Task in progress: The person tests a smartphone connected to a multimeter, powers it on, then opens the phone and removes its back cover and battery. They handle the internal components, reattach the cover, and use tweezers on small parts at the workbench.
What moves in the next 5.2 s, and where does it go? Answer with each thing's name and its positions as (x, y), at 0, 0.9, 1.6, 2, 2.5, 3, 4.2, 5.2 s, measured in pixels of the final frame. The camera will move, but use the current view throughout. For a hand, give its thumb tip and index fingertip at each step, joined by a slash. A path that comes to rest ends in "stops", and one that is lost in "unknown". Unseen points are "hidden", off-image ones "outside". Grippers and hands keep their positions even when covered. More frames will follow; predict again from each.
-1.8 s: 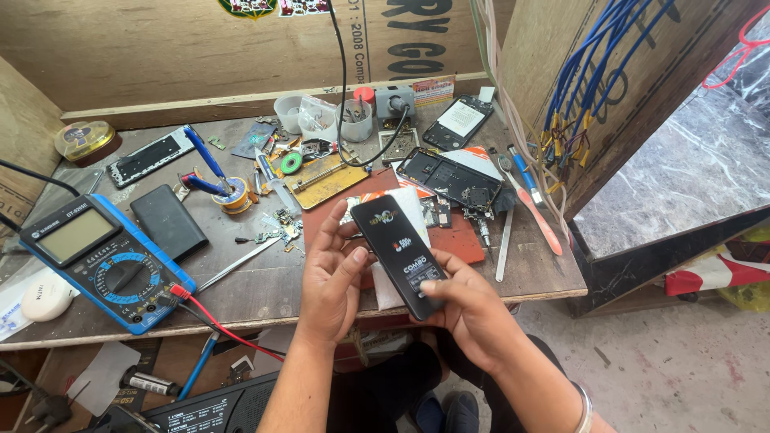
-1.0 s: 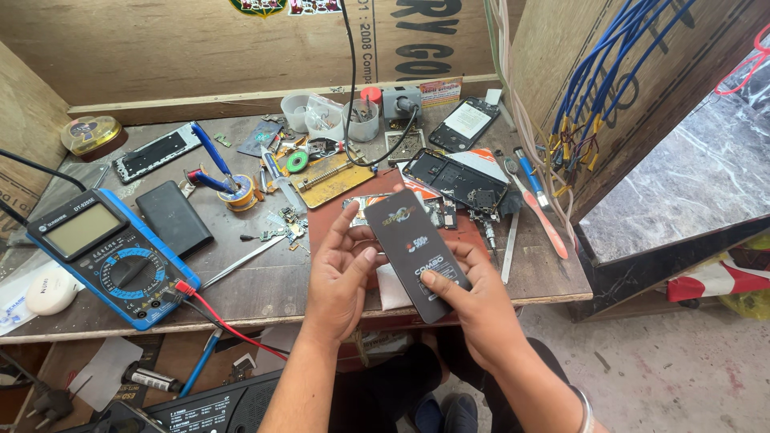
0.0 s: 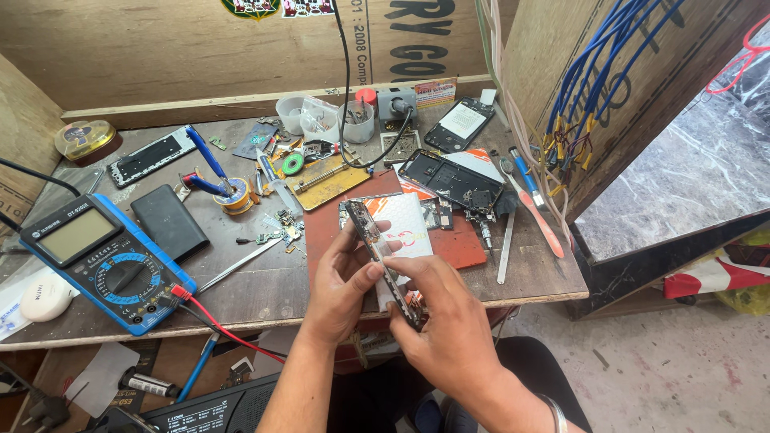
opened smartphone body with exposed battery: (384, 265) (374, 279) (374, 280) (376, 283) (381, 288) (355, 263) (369, 259) (369, 257)
left hand: (379, 267)/(374, 214) (350, 277)/(360, 209) (350, 279)/(359, 209) (351, 282)/(361, 211) (358, 286)/(369, 210) (327, 263)/(330, 207) (358, 259)/(331, 206) (357, 254)/(328, 205)
right hand: (391, 305)/(390, 258) (402, 261)/(403, 251) (396, 259)/(397, 249) (397, 261)/(398, 254) (402, 265)/(405, 257) (417, 294)/(429, 278) (416, 298)/(427, 291) (416, 293)/(427, 286)

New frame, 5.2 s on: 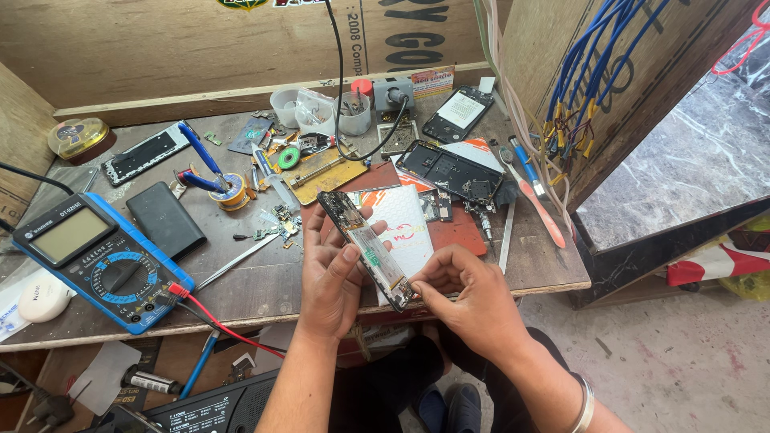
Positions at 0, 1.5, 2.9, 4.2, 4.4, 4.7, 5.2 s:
phone display panel with black front and white back: hidden hidden hidden hidden (363, 253) (356, 260) (323, 247)
opened smartphone body with exposed battery: (367, 250) (354, 256) (367, 254) (375, 250) (377, 249) (405, 221) (445, 222)
left hand: (354, 248)/(324, 199) (332, 255)/(319, 199) (358, 262)/(345, 189) (369, 257)/(332, 198) (367, 256)/(332, 196) (342, 259)/(334, 206) (280, 235)/(324, 203)
right hand: (415, 286)/(426, 278) (413, 284)/(420, 266) (429, 287)/(424, 264) (405, 321)/(402, 264) (415, 304)/(407, 260) (454, 276)/(430, 245) (486, 275)/(465, 247)

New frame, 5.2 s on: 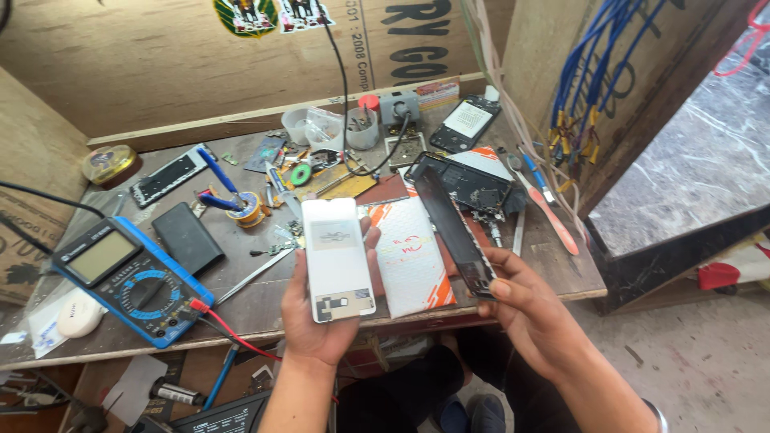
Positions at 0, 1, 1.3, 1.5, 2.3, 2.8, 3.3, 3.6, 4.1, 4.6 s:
phone display panel with black front and white back: (337, 259) (311, 249) (322, 246) (329, 244) (357, 236) (371, 231) (384, 250) (398, 262) (435, 248) (377, 236)
opened smartphone body with exposed battery: (455, 231) (403, 230) (410, 229) (415, 228) (429, 200) (426, 197) (427, 196) (441, 185) (455, 178) (451, 182)
white and orange bubble-wrap sleeve: (411, 256) (411, 256) (411, 256) (411, 256) (411, 256) (411, 256) (411, 256) (411, 256) (383, 217) (410, 197)
left hand: (295, 249)/(336, 216) (323, 194)/(350, 171) (412, 215)/(425, 203) (370, 210)/(388, 194) (343, 240)/(339, 195) (365, 233)/(367, 206) (370, 247)/(384, 218) (382, 263)/(399, 225) (427, 253)/(422, 212) (380, 238)/(376, 205)
right hand: (496, 283)/(476, 255) (406, 265)/(445, 217) (430, 264)/(469, 217) (430, 268)/(467, 220) (440, 252)/(488, 215) (437, 252)/(488, 214) (439, 251)/(489, 216) (449, 239)/(500, 208) (460, 231)/(514, 206) (458, 236)/(513, 209)

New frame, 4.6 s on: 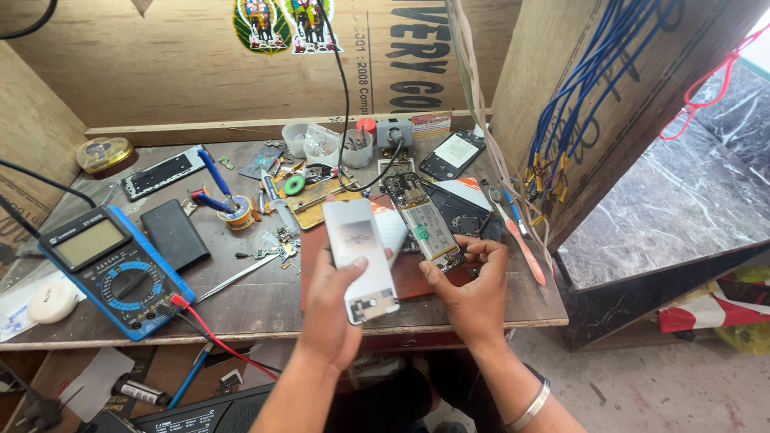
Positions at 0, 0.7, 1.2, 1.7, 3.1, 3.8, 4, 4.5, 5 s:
phone display panel with black front and white back: (360, 260) (318, 236) (331, 234) (331, 226) (317, 239) stops
opened smartphone body with exposed battery: (423, 223) (421, 224) (418, 227) (405, 232) (386, 276) (391, 272) (391, 272) (390, 272) (420, 288)
white and orange bubble-wrap sleeve: (387, 233) (354, 221) (348, 243) (340, 245) stops
left hand: (362, 262)/(362, 234) (314, 236)/(320, 215) (324, 236)/(312, 208) (335, 241)/(310, 211) (375, 266)/(363, 241) (381, 275)/(391, 242) stops
right hand: (425, 266)/(470, 249) (424, 269)/(468, 249) (421, 271)/(465, 252) (418, 275)/(453, 256) (393, 317)/(396, 291) (403, 302)/(402, 276) (404, 303)/(404, 278) (401, 304)/(403, 279) (458, 325)/(448, 272)

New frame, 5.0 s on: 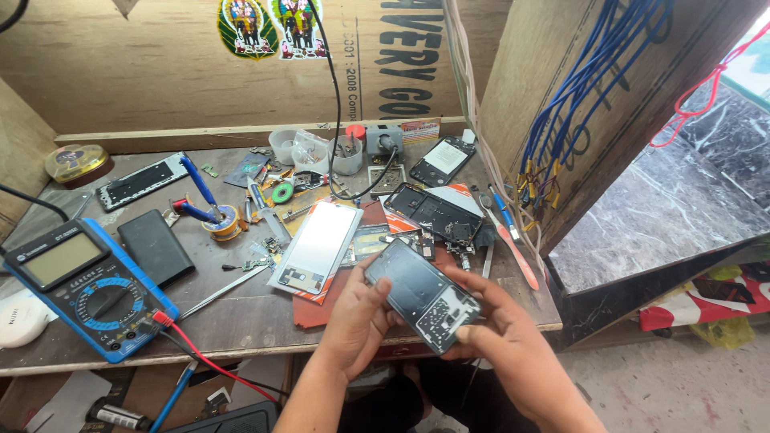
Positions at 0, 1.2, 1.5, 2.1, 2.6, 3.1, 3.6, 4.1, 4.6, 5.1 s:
opened smartphone body with exposed battery: (422, 295) (393, 284) (392, 283) (393, 284) (392, 284) (408, 284) (386, 265) (370, 278) (369, 283) (374, 288)
left hand: (385, 280)/(389, 253) (381, 275)/(392, 258) (383, 278)/(392, 257) (381, 277)/(391, 260) (382, 279)/(390, 259) (381, 286)/(399, 270) (406, 298)/(387, 267) (412, 315)/(379, 275) (414, 320)/(379, 274) (423, 321)/(394, 281)
right hand: (463, 331)/(450, 278) (423, 324)/(409, 294) (422, 326)/(408, 297) (424, 325)/(410, 294) (431, 324)/(413, 297) (442, 331)/(430, 313) (445, 307)/(448, 272) (437, 312)/(424, 267) (433, 320)/(417, 278) (441, 311)/(418, 275)

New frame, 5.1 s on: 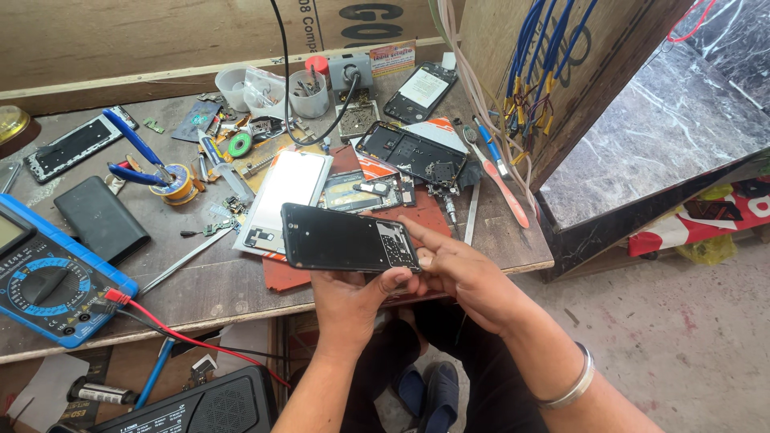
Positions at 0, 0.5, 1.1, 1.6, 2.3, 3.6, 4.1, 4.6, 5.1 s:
opened smartphone body with exposed battery: (351, 241) (345, 259) (337, 265) (335, 266) (335, 267) (327, 265) (334, 267) stops
left hand: (404, 271)/(371, 232) (377, 258)/(374, 240) (367, 260)/(366, 241) (369, 263)/(366, 247) (364, 260)/(358, 241) (358, 262)/(337, 230) (364, 263)/(354, 238) (365, 261)/(345, 228) (364, 260)/(342, 224)
right hand: (424, 259)/(399, 222) (425, 245)/(402, 234) (397, 247)/(418, 287) (392, 249)/(397, 269) (384, 251)/(387, 281) (392, 246)/(392, 276) (388, 262)/(390, 280) (381, 259)/(397, 285) (380, 257)/(399, 283)

